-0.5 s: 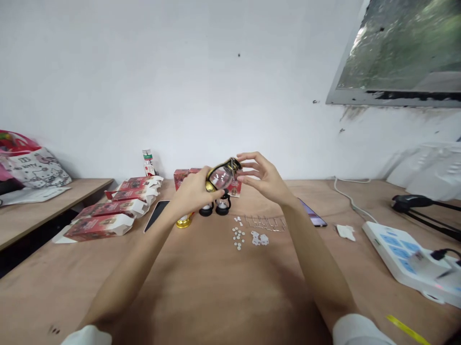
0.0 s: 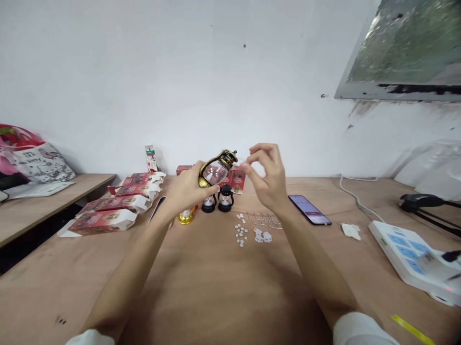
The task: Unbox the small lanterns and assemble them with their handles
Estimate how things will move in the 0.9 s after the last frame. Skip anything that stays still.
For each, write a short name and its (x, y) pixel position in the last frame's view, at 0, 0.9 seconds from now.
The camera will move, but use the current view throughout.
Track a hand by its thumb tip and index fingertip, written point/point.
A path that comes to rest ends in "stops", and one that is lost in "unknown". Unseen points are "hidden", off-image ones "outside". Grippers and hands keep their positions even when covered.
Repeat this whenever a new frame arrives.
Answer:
bronze mini lantern: (217, 170) (232, 185)
thin wire lantern handle: (237, 167) (249, 166)
left hand: (218, 186)/(211, 172) (234, 202)/(236, 174)

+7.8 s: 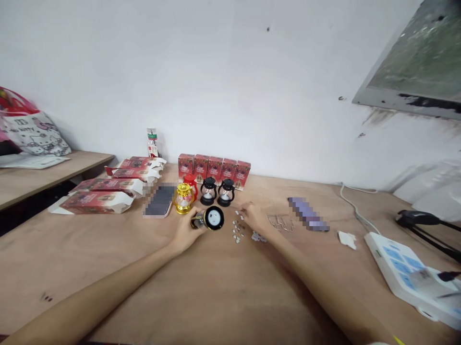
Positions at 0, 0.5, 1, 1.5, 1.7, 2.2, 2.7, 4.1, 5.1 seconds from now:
left hand: (208, 227)/(205, 219) (206, 226)/(205, 219) (206, 228)/(202, 222) (204, 225)/(200, 218) (203, 225)/(200, 219) (200, 220)/(199, 212) (204, 223)/(203, 215) (204, 230)/(202, 224) (206, 226)/(211, 209)
right hand: (240, 211)/(237, 214) (222, 222)/(215, 221) (226, 228)/(216, 222) (226, 227)/(218, 222) (226, 224)/(218, 221) (248, 213)/(248, 218) (231, 216)/(230, 217) (227, 217)/(223, 218) (227, 215)/(223, 215)

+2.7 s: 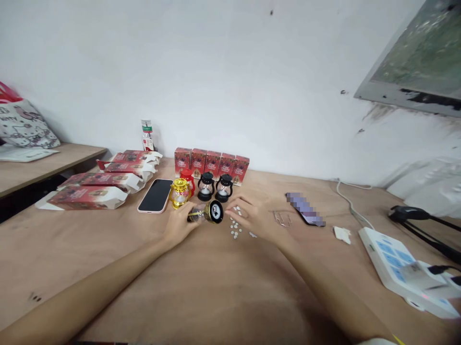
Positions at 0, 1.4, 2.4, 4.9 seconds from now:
bronze mini lantern: (206, 213) (208, 217) (213, 214) (200, 194)
left hand: (201, 219)/(199, 211) (200, 226)/(199, 220) (203, 223)/(208, 205) unknown
right hand: (228, 212)/(227, 213) (224, 213)/(220, 214) (224, 211)/(220, 211) (159, 336)/(166, 314)

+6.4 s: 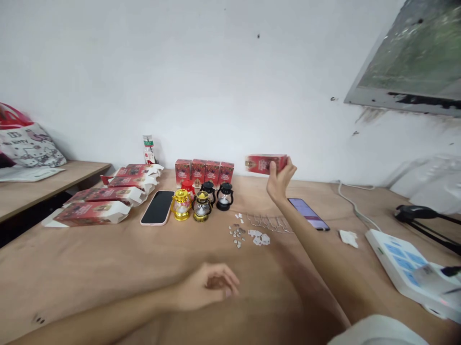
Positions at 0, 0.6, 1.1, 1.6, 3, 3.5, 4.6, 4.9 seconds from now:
red lantern box: (267, 164) (202, 235) (195, 232) (194, 231) hidden (199, 232) (204, 252) (209, 261)
left hand: (234, 295)/(239, 290) (215, 246)/(221, 242) (203, 233)/(211, 233) (206, 235)/(210, 233) unknown
right hand: (271, 164)/(282, 157) (227, 243)/(226, 219) (236, 235)/(226, 222) (220, 233)/(216, 235) (258, 180)/(257, 183) (230, 205)/(229, 212) (218, 247)/(211, 239) (229, 253)/(210, 248)

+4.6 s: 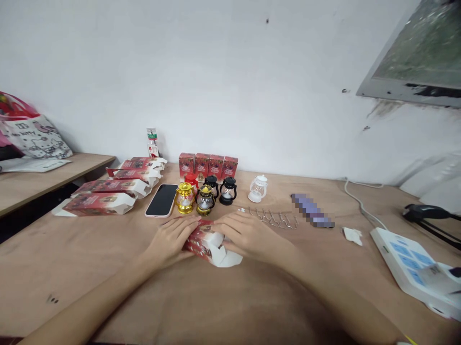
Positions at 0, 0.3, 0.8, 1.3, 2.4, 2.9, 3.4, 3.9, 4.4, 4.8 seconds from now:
red lantern box: (207, 243) (212, 252) (199, 246) hidden (193, 258) (91, 235) (85, 228) (71, 228) stops
left hand: (201, 248)/(202, 223) (201, 268)/(205, 231) (180, 247)/(184, 235) unknown
right hand: (220, 239)/(213, 232) (231, 245)/(213, 240) (243, 247)/(223, 233) (216, 257)/(203, 226) (217, 249)/(204, 245) (230, 223)/(219, 215) (260, 184)/(260, 167) (255, 196)/(251, 188) (259, 194)/(256, 190) (263, 191)/(260, 192)

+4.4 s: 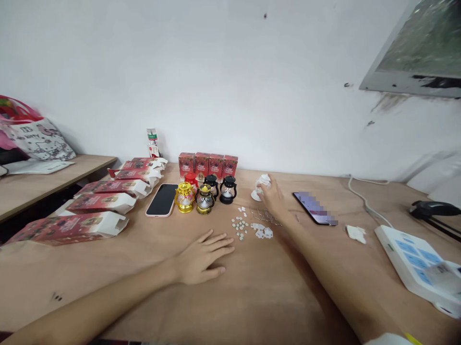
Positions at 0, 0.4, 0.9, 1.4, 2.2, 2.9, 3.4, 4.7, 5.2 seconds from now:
white mini lantern: (261, 188) (264, 185) (212, 208) (210, 211) (216, 235) (206, 216) (205, 215) (207, 226) (208, 226)
thin wire lantern handle: hidden hidden hidden (221, 212) (224, 213) (250, 193) (254, 200) stops
left hand: (224, 272)/(238, 250) (224, 272)/(238, 251) (206, 235)/(213, 212) (209, 230)/(209, 218) (215, 252)/(209, 236) (211, 226)/(208, 220) (211, 225)/(209, 221) (210, 222)/(212, 227) (209, 222)/(212, 224)
right hand: (259, 193)/(256, 188) (263, 189)/(260, 190) (218, 214)/(224, 216) (222, 218)/(220, 218) (225, 209)/(224, 212) (248, 192)/(249, 196) (259, 199)/(256, 201) (217, 235)/(215, 237) (243, 215)/(240, 218)

